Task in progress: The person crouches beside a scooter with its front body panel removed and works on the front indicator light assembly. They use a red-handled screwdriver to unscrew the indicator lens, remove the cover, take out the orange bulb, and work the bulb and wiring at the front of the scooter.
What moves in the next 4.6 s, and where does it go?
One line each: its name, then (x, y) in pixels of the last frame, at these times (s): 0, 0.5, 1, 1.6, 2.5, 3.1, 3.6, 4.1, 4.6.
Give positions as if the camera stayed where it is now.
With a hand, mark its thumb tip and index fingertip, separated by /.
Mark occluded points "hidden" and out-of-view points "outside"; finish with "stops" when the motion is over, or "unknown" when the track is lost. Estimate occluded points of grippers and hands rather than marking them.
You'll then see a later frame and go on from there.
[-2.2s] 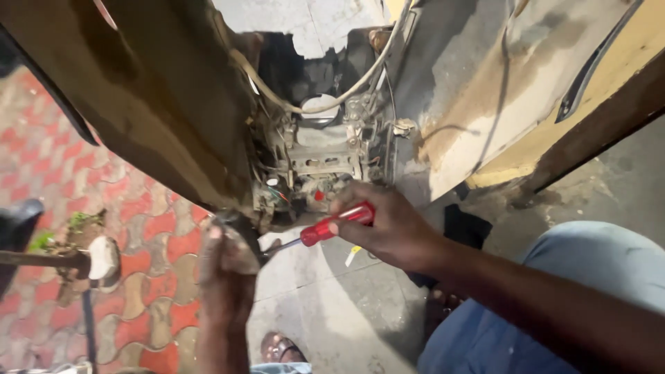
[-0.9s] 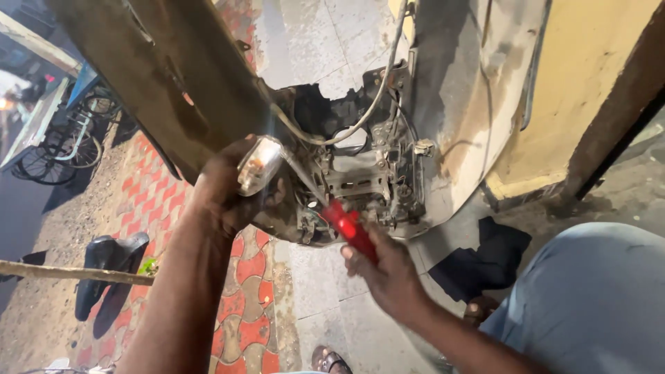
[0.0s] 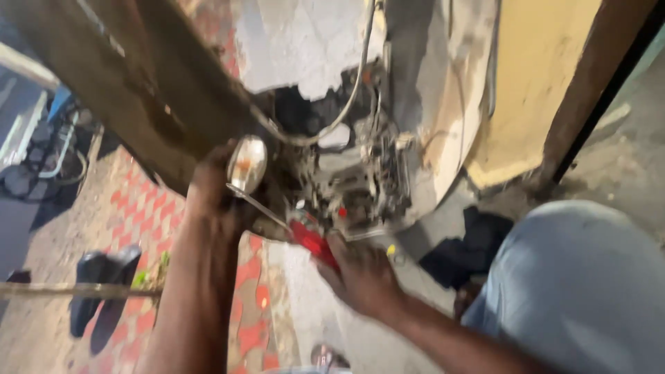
red-handled screwdriver: (295, 231) (360, 277) (350, 266) (307, 239) (306, 233) (323, 247) (330, 267) (344, 269) (358, 261)
black indicator light housing with orange bulb: (245, 167) (235, 188) (239, 185) (238, 194) (221, 200) (241, 205) (315, 276) (335, 288) (354, 293)
clear indicator lens: (246, 165) (235, 187) (240, 184) (238, 192) (219, 197) (242, 203) hidden hidden hidden
left hand: (235, 143)/(246, 143) (225, 159)/(244, 157) (228, 168)/(245, 165) (226, 162)/(239, 161) (201, 187)/(227, 174) (222, 189)/(238, 186) (300, 246)/(322, 255) (331, 275)/(332, 246) (335, 273)/(356, 259)
right hand: (318, 266)/(334, 243) (318, 261)/(330, 238) (315, 261)/(327, 248) (319, 275)/(337, 262) (320, 267)/(331, 230) (327, 273)/(329, 249) (326, 295)/(321, 254) (341, 299)/(336, 262) (355, 293)/(352, 273)

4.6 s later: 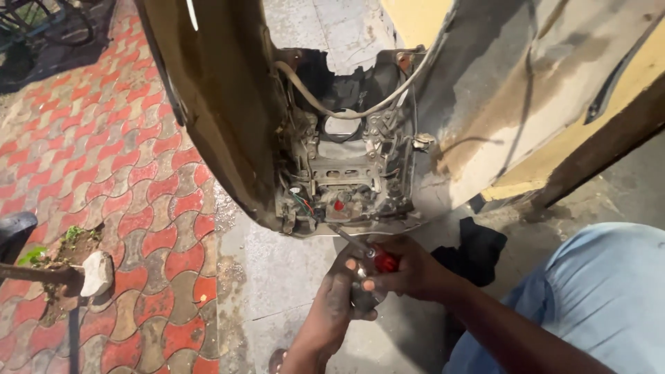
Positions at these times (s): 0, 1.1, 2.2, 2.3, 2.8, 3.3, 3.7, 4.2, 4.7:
red-handled screwdriver: (372, 252) (353, 274) (361, 258) (363, 254) (362, 250) (373, 241) (368, 266) (364, 294) (383, 266)
black indicator light housing with orange bulb: (362, 287) (303, 265) (306, 261) (306, 261) (314, 262) (308, 264) (309, 266) (298, 267) (356, 287)
clear indicator lens: hidden (304, 253) (307, 250) (308, 250) (311, 250) (317, 255) hidden hidden hidden
left hand: (347, 263)/(363, 250) (275, 245)/(298, 242) (278, 244)/(301, 238) (280, 244)/(302, 239) (280, 243)/(315, 242) (265, 243)/(310, 240) (280, 239)/(311, 247) (276, 244)/(311, 259) (359, 276)/(361, 249)
right hand: (366, 287)/(361, 265) (370, 294)/(372, 267) (376, 262)/(381, 236) (378, 261)/(383, 235) (393, 243)/(386, 239) (399, 244)/(390, 235) (383, 280)/(388, 263) (383, 318)/(368, 290) (391, 273)/(386, 279)

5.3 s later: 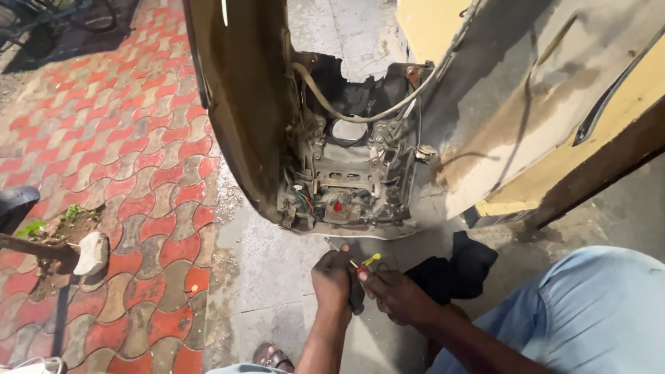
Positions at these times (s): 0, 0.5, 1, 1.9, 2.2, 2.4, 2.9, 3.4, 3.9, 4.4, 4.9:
red-handled screwdriver: (363, 271) (429, 279) (415, 284) (415, 284) (415, 284) (415, 284) (415, 284) (415, 284) (415, 284) hidden hidden
black indicator light housing with orange bulb: (354, 288) (330, 290) (325, 266) (311, 259) (341, 292) (334, 282) (325, 257) (376, 215) (349, 292) (350, 257) (363, 267)
clear indicator lens: hidden (334, 278) hidden hidden hidden hidden (326, 251) (372, 215) (346, 292) (344, 256) (354, 268)
left hand: (347, 247)/(352, 262) (314, 256)/(316, 247) (218, 248)/(226, 238) (203, 253)/(205, 249) (222, 239)/(226, 237) (251, 234)/(252, 231) (302, 253)/(310, 246) (211, 222)/(217, 217) (259, 234)/(257, 233) (347, 269)/(343, 248) (356, 283)/(354, 244)
right hand: (364, 271)/(371, 294) (416, 275)/(421, 266) (316, 277)/(320, 244) (301, 270)/(309, 239) (337, 303)/(334, 285) (329, 300)/(327, 274) (339, 233)/(319, 242) (353, 249)/(353, 232) (349, 303)/(344, 275) (369, 288)/(360, 242) (377, 290)/(371, 254)

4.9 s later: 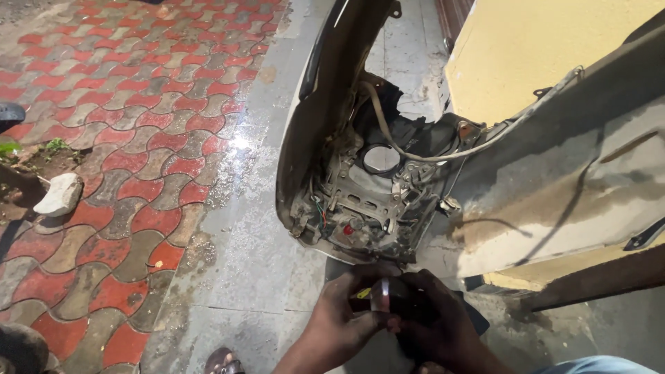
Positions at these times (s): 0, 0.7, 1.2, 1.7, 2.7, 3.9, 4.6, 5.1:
black indicator light housing with orange bulb: (392, 298) (397, 312) (397, 335) (401, 346) (396, 336) (375, 310) (377, 297) (374, 284)
clear indicator lens: (381, 296) (390, 309) (392, 333) (397, 344) (393, 335) (371, 306) (365, 296) (358, 284)
left hand: (390, 314)/(394, 272) (396, 363)/(397, 270) (409, 359)/(403, 288) outside/(392, 306) (425, 371)/(408, 318) (378, 300)/(371, 283) (375, 310)/(370, 284) (361, 297)/(356, 253)
right hand: (395, 326)/(398, 287) (410, 341)/(412, 291) (413, 322)/(399, 280) (403, 333)/(388, 315) (395, 333)/(387, 317) (385, 294)/(378, 275) (369, 337)/(373, 255) (402, 278)/(366, 268)

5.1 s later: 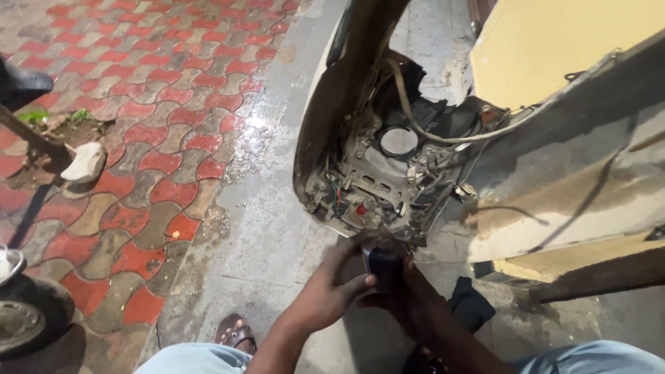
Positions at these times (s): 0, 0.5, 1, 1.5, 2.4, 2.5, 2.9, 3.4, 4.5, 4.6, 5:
black indicator light housing with orange bulb: (383, 267) (339, 332) (365, 275) (387, 289) (337, 306) (351, 316) (368, 278) (386, 255) (368, 238) (364, 238) (356, 260)
clear indicator lens: (368, 264) (364, 271) (362, 276) (381, 300) (250, 290) stops
left hand: (370, 278)/(368, 235) (246, 184)/(246, 176) (333, 249)/(326, 234) (385, 285)/(374, 264) (259, 201)/(263, 203) (272, 204)/(274, 207) (338, 235)/(330, 226) (364, 236)/(386, 224) (308, 243)/(373, 185) (296, 250)/(363, 182) (268, 260)/(339, 198)
right hand: (413, 262)/(377, 251) (351, 314)/(351, 297) (384, 264)/(358, 273) (397, 293)/(398, 258) (341, 352)/(336, 329) (348, 325)/(344, 304) (356, 294)/(364, 256) (385, 289)/(407, 236) (387, 278)/(421, 237) (377, 285)/(421, 244) (374, 306)/(419, 272)

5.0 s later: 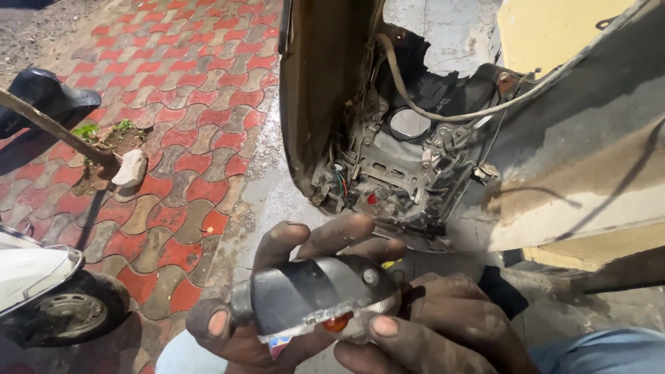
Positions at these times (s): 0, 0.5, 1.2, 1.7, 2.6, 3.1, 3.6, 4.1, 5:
black indicator light housing with orange bulb: (317, 299) (329, 274) (346, 269) (380, 262) (398, 270) (399, 270) (389, 265) (400, 269) (397, 277)
left hand: (214, 305)/(299, 226) (239, 274)/(328, 222) (349, 281)/(349, 240) (379, 270)/(377, 242) (400, 276)/(389, 248) (401, 282)/(392, 251) (391, 274)/(393, 251) (398, 275)/(392, 249) (403, 289)/(396, 258)
right hand: (347, 346)/(384, 320) (358, 310)/(388, 264) (382, 291)/(374, 291) (393, 273)/(389, 272) (402, 280)/(398, 281) (410, 280)/(404, 274) (406, 281)/(404, 283) (413, 283)/(413, 280) (405, 294)/(399, 295)

